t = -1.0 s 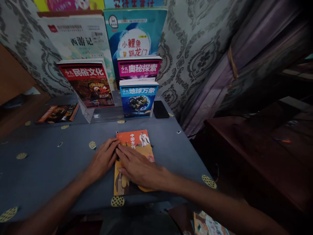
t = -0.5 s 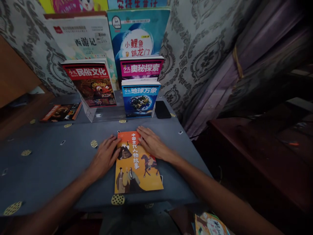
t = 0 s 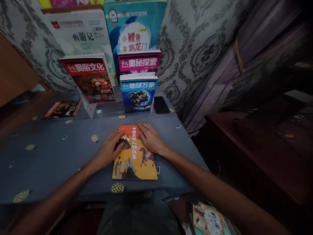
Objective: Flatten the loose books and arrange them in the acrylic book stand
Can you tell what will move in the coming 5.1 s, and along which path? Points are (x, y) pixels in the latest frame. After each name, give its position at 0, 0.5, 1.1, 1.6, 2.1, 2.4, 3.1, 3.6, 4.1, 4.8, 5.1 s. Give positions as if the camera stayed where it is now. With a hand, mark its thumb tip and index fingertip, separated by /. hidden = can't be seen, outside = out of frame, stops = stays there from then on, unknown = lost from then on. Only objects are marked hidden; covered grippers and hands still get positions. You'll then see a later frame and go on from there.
orange and yellow storybook: (134, 151) (130, 150) (127, 138) (127, 138) (127, 138) (126, 138) (126, 138) (126, 139) (127, 137) (128, 133) (126, 133)
left hand: (122, 142)/(124, 132) (123, 134)/(131, 127) (127, 153)/(140, 145) (141, 150)/(140, 139) (139, 148)/(139, 140) (138, 147)/(139, 140) (138, 152)/(138, 140) (119, 136)/(122, 128) (120, 132)/(121, 127) (125, 152)/(130, 135) (126, 156)/(135, 141)
right hand: (139, 131)/(136, 124) (144, 129)/(142, 128) (146, 128)/(143, 125) (146, 130)/(142, 133) (145, 131)/(144, 136) (145, 134)/(143, 136) (146, 151)/(138, 134) (151, 129)/(144, 126) (146, 132)/(140, 128) (148, 129)/(143, 126) (143, 134)/(136, 132)

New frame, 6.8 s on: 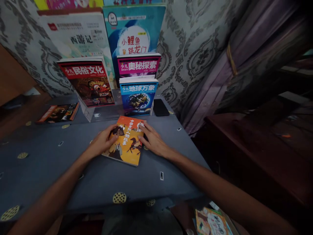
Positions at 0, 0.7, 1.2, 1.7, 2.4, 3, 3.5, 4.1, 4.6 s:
left hand: (119, 136)/(120, 126) (117, 131)/(118, 120) (115, 139)/(122, 137) (119, 134)/(123, 132) (143, 139)/(142, 126) (142, 134)/(142, 127) (132, 165)/(138, 145) (129, 169)/(133, 152) (128, 167)/(132, 151)

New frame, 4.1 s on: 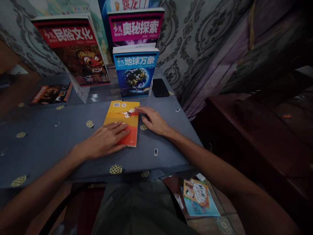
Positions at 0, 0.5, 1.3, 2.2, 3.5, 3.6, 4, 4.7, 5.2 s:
orange and yellow storybook: (121, 123) (121, 124) (121, 124) (102, 106) (102, 95) (98, 93) (91, 93) (86, 76) (83, 66)
left hand: (125, 146)/(130, 132) (124, 144)/(128, 131) (106, 109)/(104, 105) (88, 108)/(92, 102) (85, 102)/(90, 98) (82, 98)/(87, 97) (75, 98)/(82, 98) (68, 80)/(69, 79) (63, 73)/(61, 71)
right hand: (143, 117)/(133, 109) (126, 145)/(124, 117) (128, 135)/(129, 117) (119, 112)/(116, 108) (115, 96)/(112, 94) (111, 93)/(107, 90) (104, 91)/(104, 94) (104, 79)/(101, 76) (103, 72)/(99, 68)

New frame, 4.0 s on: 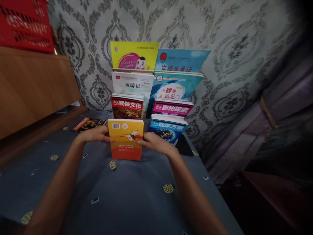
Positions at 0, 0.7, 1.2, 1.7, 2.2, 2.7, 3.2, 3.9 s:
orange and yellow storybook: (126, 140) (126, 126) (128, 121) (127, 126) stops
left hand: (114, 142)/(116, 141) (114, 127)/(114, 125) (113, 122)/(112, 120) (114, 126)/(116, 122) (115, 128)/(115, 124) stops
right hand: (137, 141)/(135, 142) (139, 131)/(137, 128) (141, 127)/(138, 123) (139, 131)/(137, 127) (139, 132)/(137, 129) (141, 132)/(139, 127) (142, 134)/(137, 129) (142, 134)/(137, 130)

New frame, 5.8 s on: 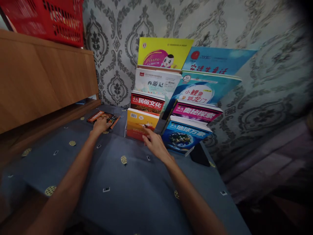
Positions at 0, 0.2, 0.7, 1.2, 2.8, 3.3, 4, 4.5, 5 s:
dark book with lion cover: (104, 119) (104, 120) (104, 121) (105, 122) hidden (135, 176) (158, 192) stops
left hand: (111, 122)/(107, 119) (113, 127)/(108, 122) (112, 127)/(108, 124) (111, 129)/(107, 126) unknown
right hand: (143, 136)/(141, 128) (143, 137)/(141, 129) (142, 137)/(140, 130) (137, 147)/(133, 141) (140, 165)/(134, 161) (139, 183)/(133, 179) (137, 191)/(136, 171) (163, 188)/(162, 172) (163, 189)/(162, 172)

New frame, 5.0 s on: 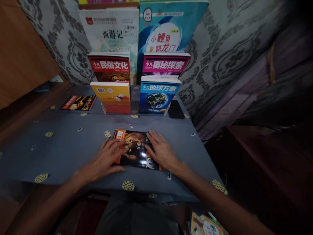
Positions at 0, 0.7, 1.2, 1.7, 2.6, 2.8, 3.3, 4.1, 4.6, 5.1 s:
dark book with lion cover: (134, 149) (143, 145) (143, 145) (143, 145) (143, 144) (143, 144) (143, 144) (143, 144) (141, 142) (142, 141)
left hand: (123, 162)/(127, 148) (129, 133)/(136, 133) (130, 134)/(137, 126) (133, 133)/(137, 128) (150, 130)/(158, 127) (151, 130)/(157, 127) (150, 130)/(156, 127) (129, 128)/(132, 124) (133, 129)/(136, 123) (135, 131)/(137, 123)
right hand: (146, 145)/(144, 134) (159, 167)/(155, 159) (128, 134)/(129, 122) (133, 134)/(134, 122) (164, 124)/(158, 121) (166, 128)/(159, 125) (165, 161)/(157, 154) (166, 177)/(157, 167) (155, 177)/(147, 169) (120, 172)/(114, 162)

